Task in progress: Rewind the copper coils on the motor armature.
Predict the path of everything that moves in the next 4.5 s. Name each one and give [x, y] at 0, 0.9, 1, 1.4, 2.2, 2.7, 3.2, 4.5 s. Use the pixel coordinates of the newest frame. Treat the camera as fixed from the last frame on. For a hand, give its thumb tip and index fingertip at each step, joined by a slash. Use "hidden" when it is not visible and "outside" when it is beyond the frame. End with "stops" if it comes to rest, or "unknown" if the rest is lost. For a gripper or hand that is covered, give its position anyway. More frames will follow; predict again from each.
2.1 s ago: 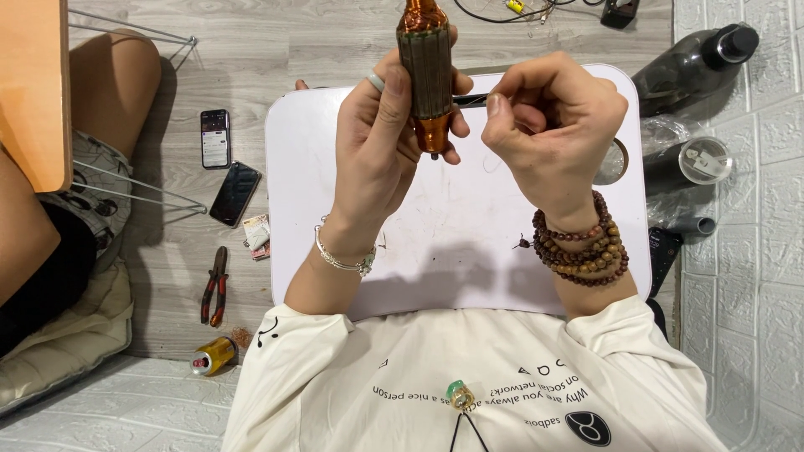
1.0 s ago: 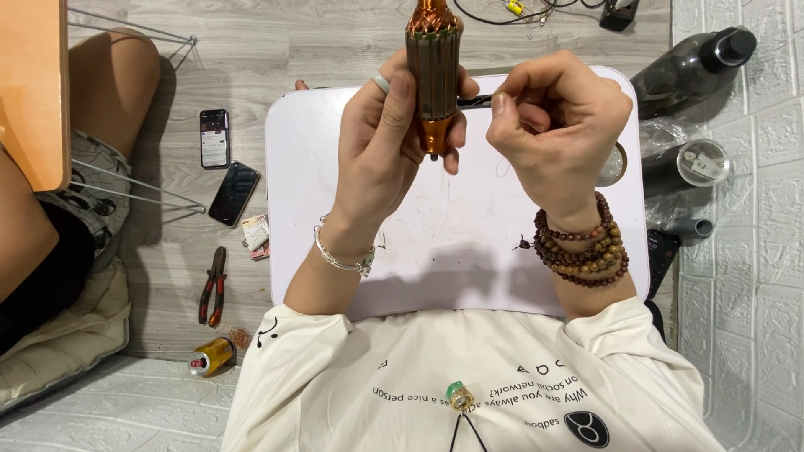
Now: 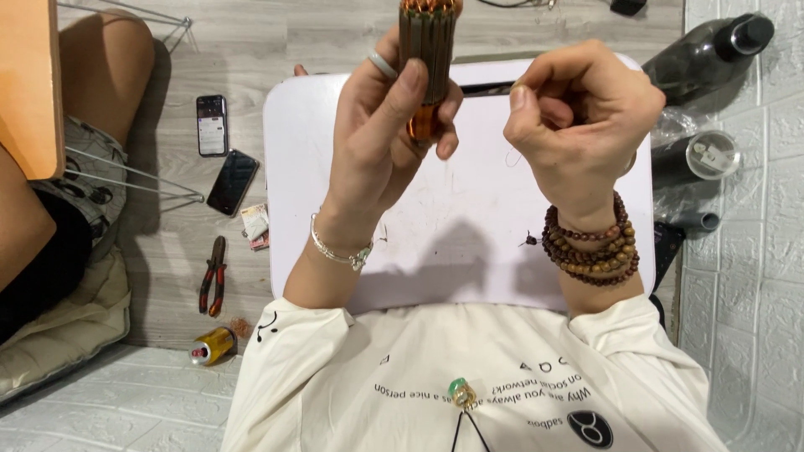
copper-wound motor armature: [427, 55] [433, 57] [437, 54] [441, 52] [453, 44] [452, 50] [459, 53] [461, 59]
left hand: [420, 71]/[444, 20] [426, 72]/[450, 31] [423, 73]/[452, 39] [409, 63]/[440, 22] [442, 87]/[461, 19] [443, 88]/[468, 18] [435, 90]/[453, 17] [422, 79]/[457, 29]

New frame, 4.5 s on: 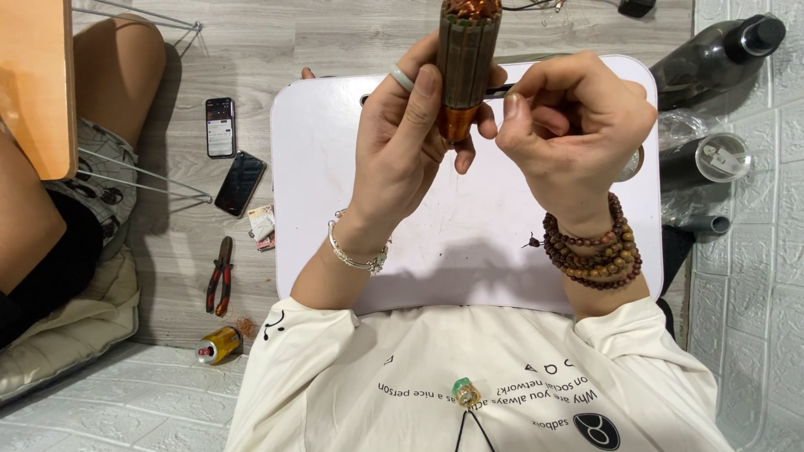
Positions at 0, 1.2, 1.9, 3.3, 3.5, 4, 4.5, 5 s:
thin copper wire strand: [501, 99] [498, 104] [488, 110] [500, 107] [500, 106] [494, 106] [498, 103] [489, 105]
left hand: [428, 80]/[464, 30] [441, 88]/[472, 42] [431, 74]/[492, 31] [435, 85]/[483, 47] [439, 86]/[484, 53] [445, 95]/[488, 34] [462, 109]/[478, 31] [454, 115]/[478, 38]
right hand: [515, 89]/[519, 91] [511, 96]/[514, 99] [495, 99]/[501, 104] [513, 99]/[519, 102] [518, 98]/[521, 101] [504, 100]/[511, 100] [509, 97]/[516, 97] [498, 100]/[506, 103]

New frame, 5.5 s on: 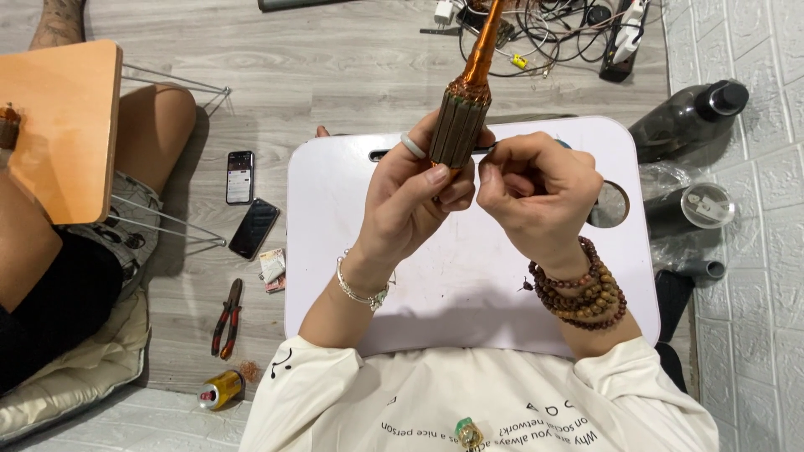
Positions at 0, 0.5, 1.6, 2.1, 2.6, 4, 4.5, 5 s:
copper-wound motor armature: [459, 128] [456, 136] [351, 100] [341, 99] [357, 103] [456, 132] [449, 127] [450, 129]
thin copper wire strand: [477, 162] [478, 153] hidden [486, 132] [515, 110] [468, 167] [468, 175] [467, 176]
left hand: [446, 172]/[463, 111] [440, 177]/[462, 110] [354, 144]/[361, 83] [344, 145]/[347, 73] [355, 147]/[358, 71] [432, 169]/[451, 98] [428, 165]/[442, 92] [431, 170]/[437, 90]
right hand: [489, 161]/[493, 161] [483, 151]/[489, 153] [462, 151]/[471, 113] [496, 133]/[494, 128] [524, 107]/[520, 105] [476, 165]/[484, 167] [480, 173]/[483, 173] [483, 177]/[486, 174]

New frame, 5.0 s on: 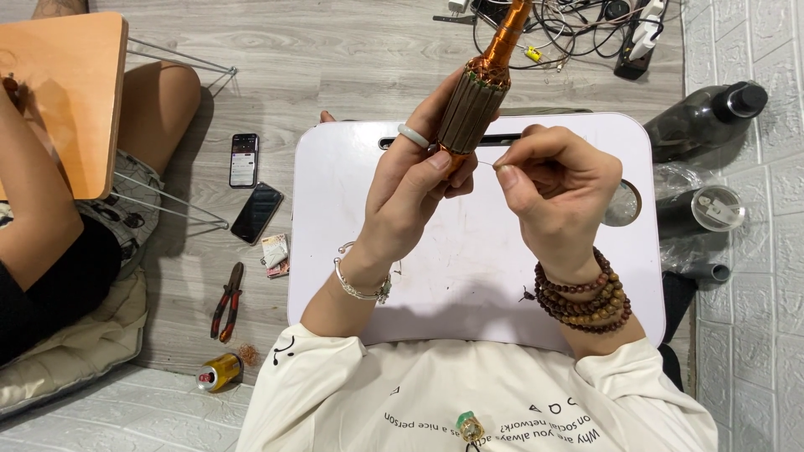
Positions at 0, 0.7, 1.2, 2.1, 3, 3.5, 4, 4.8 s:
left hand: [451, 155]/[460, 72] [451, 154]/[460, 78] [456, 152]/[469, 95] [446, 140]/[470, 95] [454, 141]/[459, 84] [444, 137]/[469, 95] [459, 141]/[458, 75] [463, 150]/[467, 95]
right hand: [503, 165]/[506, 162] [499, 160]/[506, 160] [495, 160]/[503, 159] [489, 157]/[498, 156] [493, 155]/[500, 156] [486, 159]/[496, 162] stops

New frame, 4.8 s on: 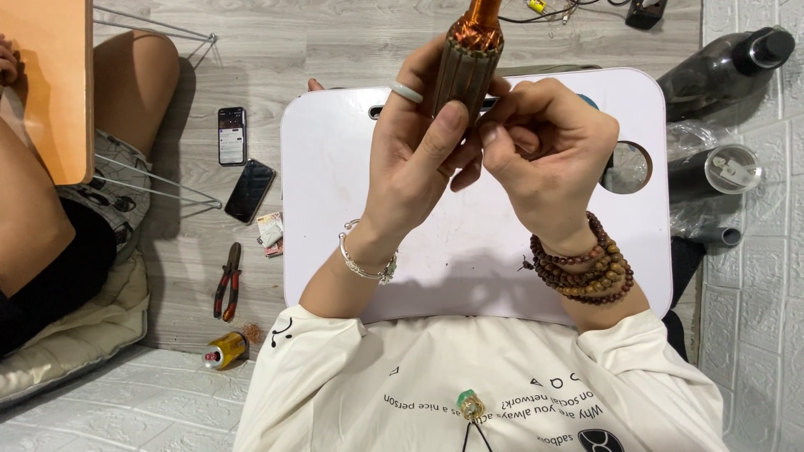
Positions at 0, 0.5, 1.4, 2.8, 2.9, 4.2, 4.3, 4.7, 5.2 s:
left hand: [455, 109]/[459, 44] [452, 101]/[461, 45] [449, 110]/[456, 41] [451, 109]/[466, 47] [451, 107]/[466, 48] [437, 103]/[450, 33] [435, 101]/[446, 40] [421, 95]/[430, 34] [451, 111]/[455, 46]

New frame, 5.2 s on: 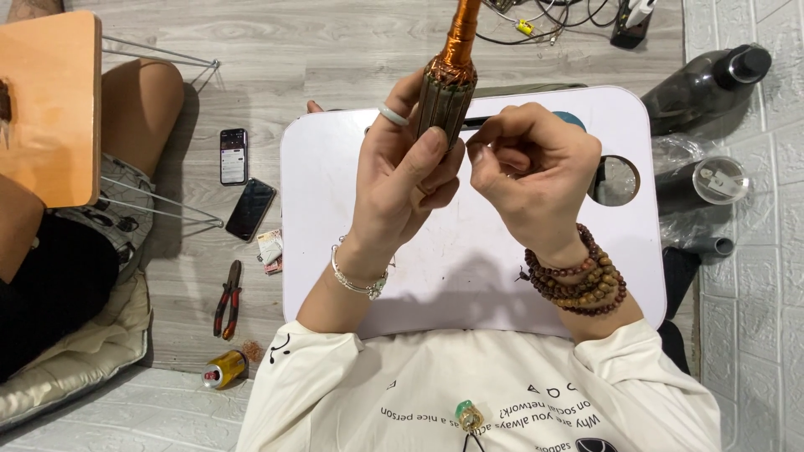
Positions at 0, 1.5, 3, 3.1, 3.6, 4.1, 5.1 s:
left hand: [438, 134]/[442, 74] [426, 119]/[447, 74] [435, 123]/[450, 75] [435, 121]/[452, 77] [418, 110]/[457, 88] [431, 128]/[449, 82] [434, 143]/[443, 66]

